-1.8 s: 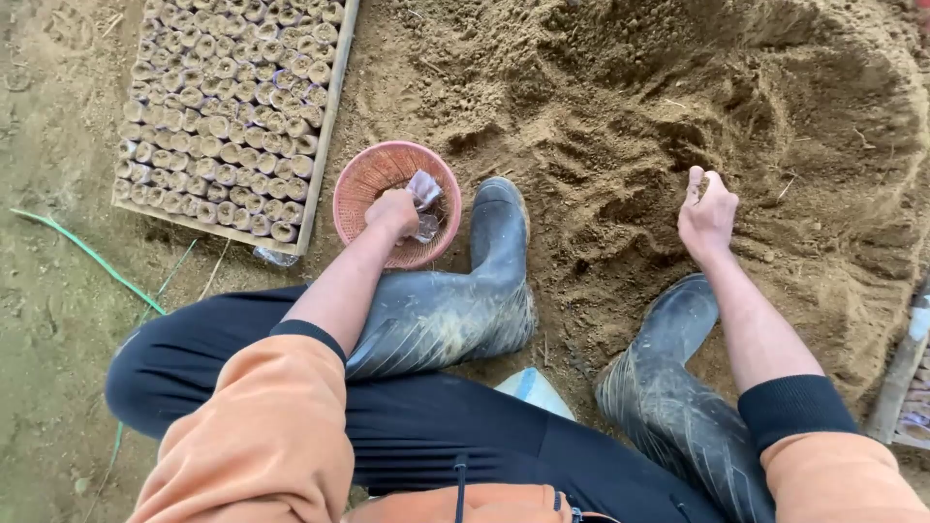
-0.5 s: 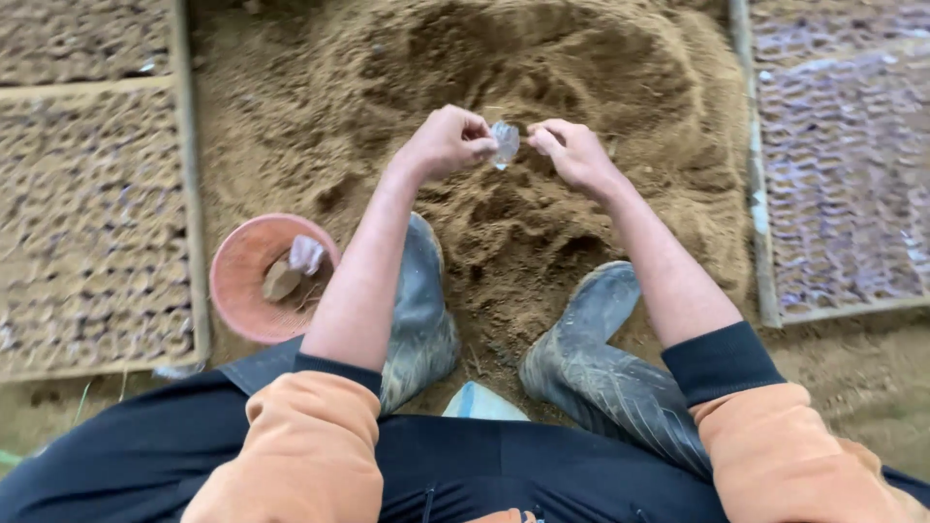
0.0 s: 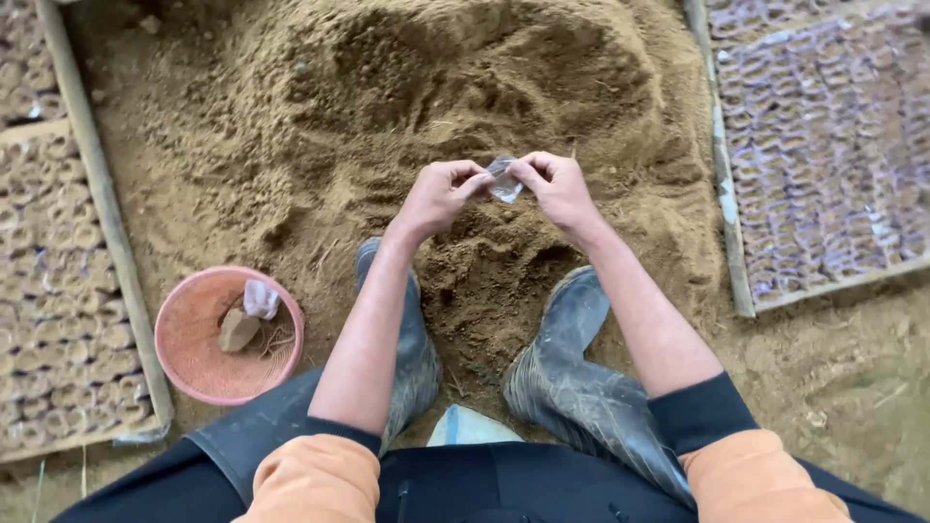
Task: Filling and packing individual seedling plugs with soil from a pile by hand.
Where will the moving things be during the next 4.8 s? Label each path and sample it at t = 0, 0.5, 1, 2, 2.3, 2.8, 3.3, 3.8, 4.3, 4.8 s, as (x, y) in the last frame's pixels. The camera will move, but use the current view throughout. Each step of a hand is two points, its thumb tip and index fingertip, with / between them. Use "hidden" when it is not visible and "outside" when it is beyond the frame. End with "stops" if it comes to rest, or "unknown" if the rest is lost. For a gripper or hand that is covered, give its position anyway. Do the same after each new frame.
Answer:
small clear plastic seedling bag: (504, 179) (502, 169) (495, 173) (505, 165) (501, 178) (509, 166) (498, 174) (489, 179) (488, 175) (442, 157)
left hand: (488, 182)/(496, 187) (483, 167)/(487, 185) (495, 169)/(497, 166) (490, 163)/(497, 164) (491, 170)/(490, 170) (440, 134)/(467, 141) (482, 152)/(471, 141) (480, 171)/(463, 147) (489, 174)/(466, 141) (427, 148)/(393, 110)
right hand: (508, 164)/(505, 176) (515, 167)/(513, 171) (504, 180)/(511, 178) (514, 155)/(511, 161) (501, 177)/(504, 168) (518, 157)/(514, 170) (503, 172)/(505, 176) (501, 173)/(498, 172) (485, 188)/(481, 179) (488, 245)/(531, 182)

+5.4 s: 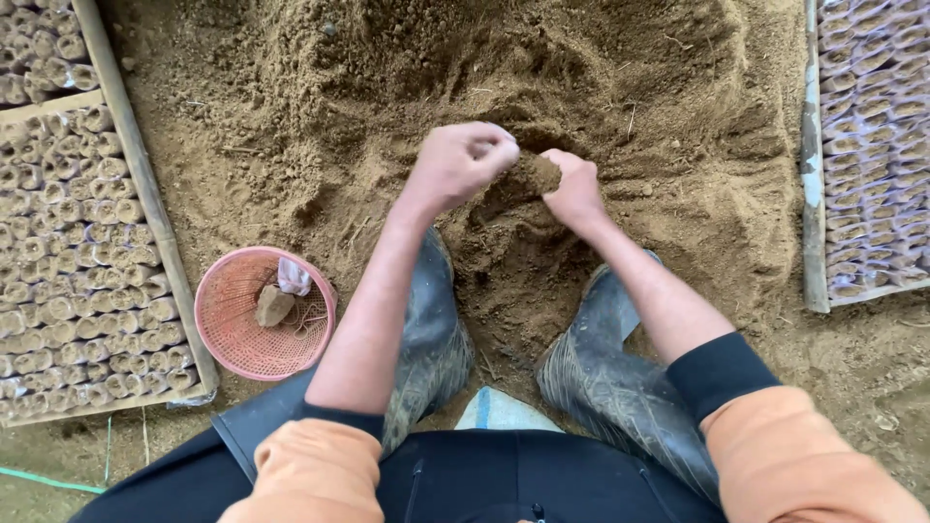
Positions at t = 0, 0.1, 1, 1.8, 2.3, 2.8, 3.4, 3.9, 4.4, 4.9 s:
small clear plastic seedling bag: (484, 150) (487, 158) (499, 194) (499, 189) stops
left hand: (513, 151)/(515, 148) (516, 205)/(507, 209) (519, 223)/(517, 204) (503, 221)/(502, 211) stops
right hand: (545, 191)/(533, 163) (544, 187)/(549, 163) (533, 228)/(483, 182) (542, 210)/(537, 181) (518, 192)/(517, 180) (579, 158)/(581, 160) (537, 221)/(542, 169) (529, 212)/(516, 179) (528, 200)/(501, 175) (540, 203)/(539, 184)

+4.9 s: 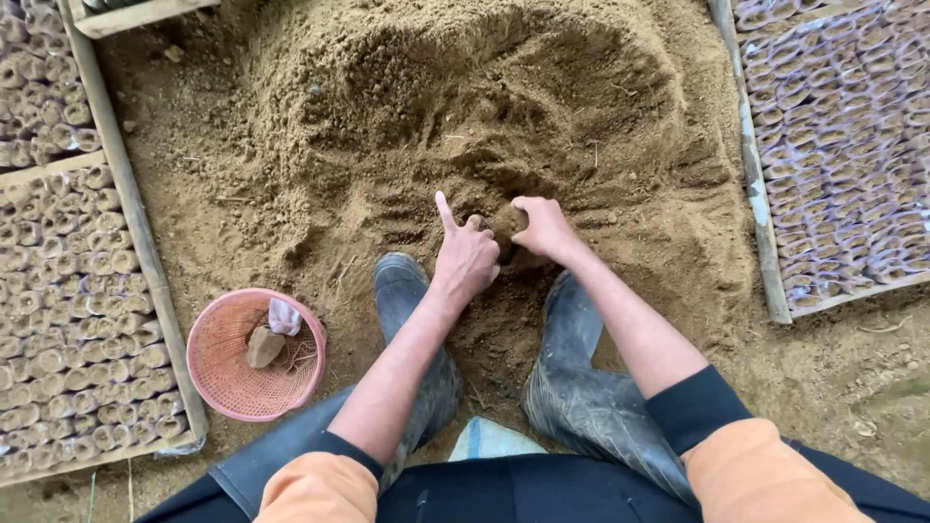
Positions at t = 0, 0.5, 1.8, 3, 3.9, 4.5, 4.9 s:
left hand: (488, 262)/(485, 249) (489, 250)/(483, 240) (487, 246)/(485, 248) stops
right hand: (519, 239)/(517, 220) (514, 257)/(469, 205) (517, 254)/(513, 196) (514, 241)/(502, 218) (502, 249)/(504, 210) (515, 259)/(469, 219) (515, 256)/(518, 209)

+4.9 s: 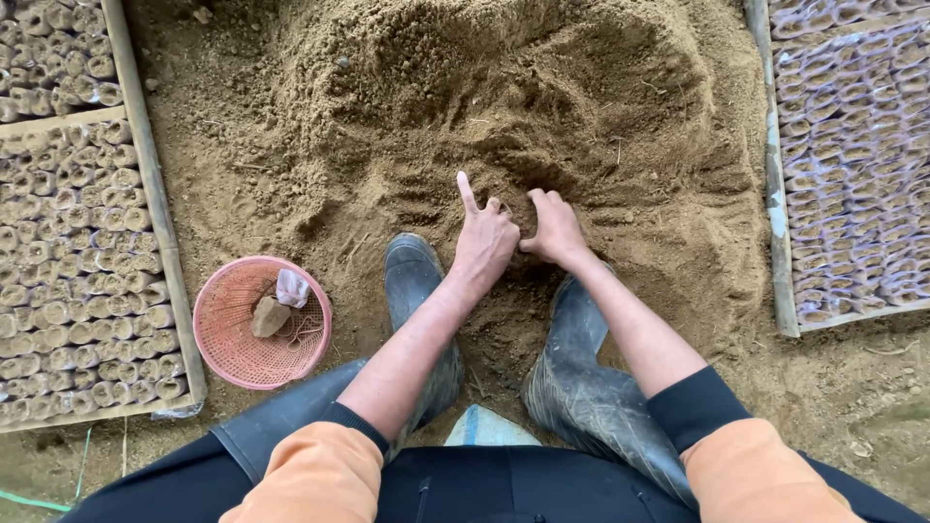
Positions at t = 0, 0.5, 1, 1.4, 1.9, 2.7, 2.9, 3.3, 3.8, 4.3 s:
left hand: (499, 228)/(501, 226) (494, 224)/(498, 220) (516, 229)/(500, 226) (498, 228)/(502, 228) (509, 231)/(498, 230) (498, 235)/(501, 232) (492, 233)/(495, 235) (495, 236)/(498, 237) (497, 235)/(497, 235) (499, 247)/(492, 227)
right hand: (524, 244)/(531, 197) (522, 240)/(490, 201) (519, 244)/(528, 193) (521, 232)/(512, 201) (531, 245)/(527, 190) (531, 229)/(508, 212) (567, 221)/(546, 200) (534, 231)/(524, 213) (529, 246)/(504, 236) (520, 224)/(518, 225)

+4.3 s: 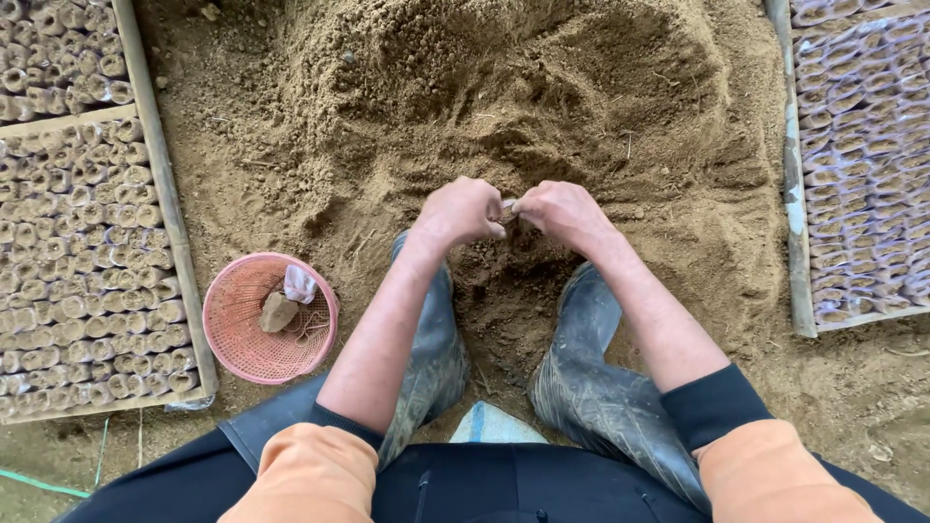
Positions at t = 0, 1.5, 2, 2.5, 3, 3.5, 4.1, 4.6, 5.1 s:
small clear plastic seedling bag: (507, 208) (483, 185) (458, 178) (468, 182) (484, 181) (491, 177) (485, 178) (474, 186) (465, 177)
left hand: (503, 236)/(497, 217) (457, 158)/(491, 178) (431, 150)/(462, 164) (442, 158)/(472, 169) (453, 163)/(485, 173) (460, 158)/(494, 166) (464, 161)/(496, 175) (448, 165)/(479, 171) (440, 154)/(470, 166)
right hand: (525, 213)/(523, 214) (513, 192)/(496, 184) (508, 219)/(498, 201) (530, 181)/(532, 164) (538, 144)/(528, 130) (520, 165)/(493, 142) (522, 190)/(489, 172) (536, 182)/(498, 149) (537, 207)/(520, 188)

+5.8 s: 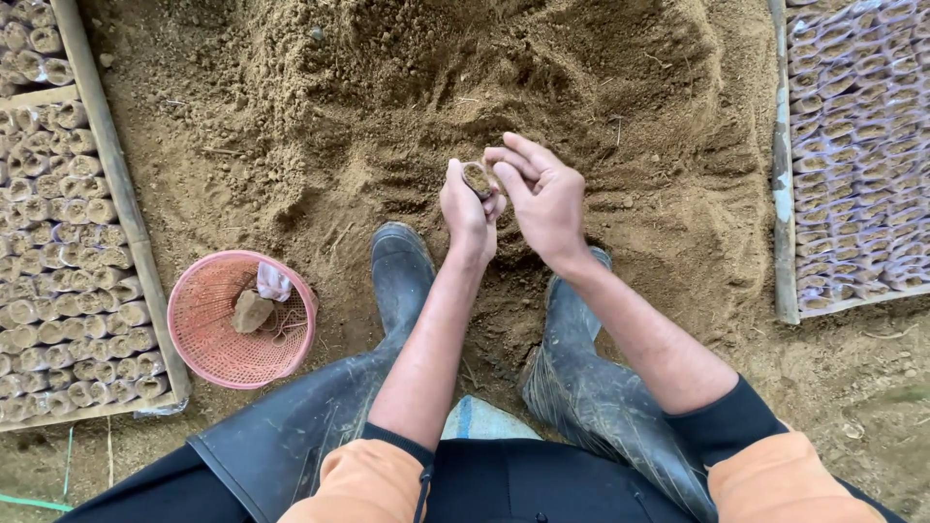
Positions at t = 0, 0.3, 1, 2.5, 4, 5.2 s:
small clear plastic seedling bag: (477, 180) (482, 178) (473, 176) (473, 165) (441, 179) (492, 193)
left hand: (452, 157)/(481, 168) (455, 160)/(487, 170) (452, 158)/(485, 172) (443, 144)/(481, 162) (405, 154)/(440, 162) (461, 154)/(495, 181)
right hand: (500, 166)/(506, 132) (496, 172)/(487, 142) (497, 180)/(470, 162) (500, 183)/(469, 161) (537, 159)/(531, 152) (497, 171)/(498, 169)

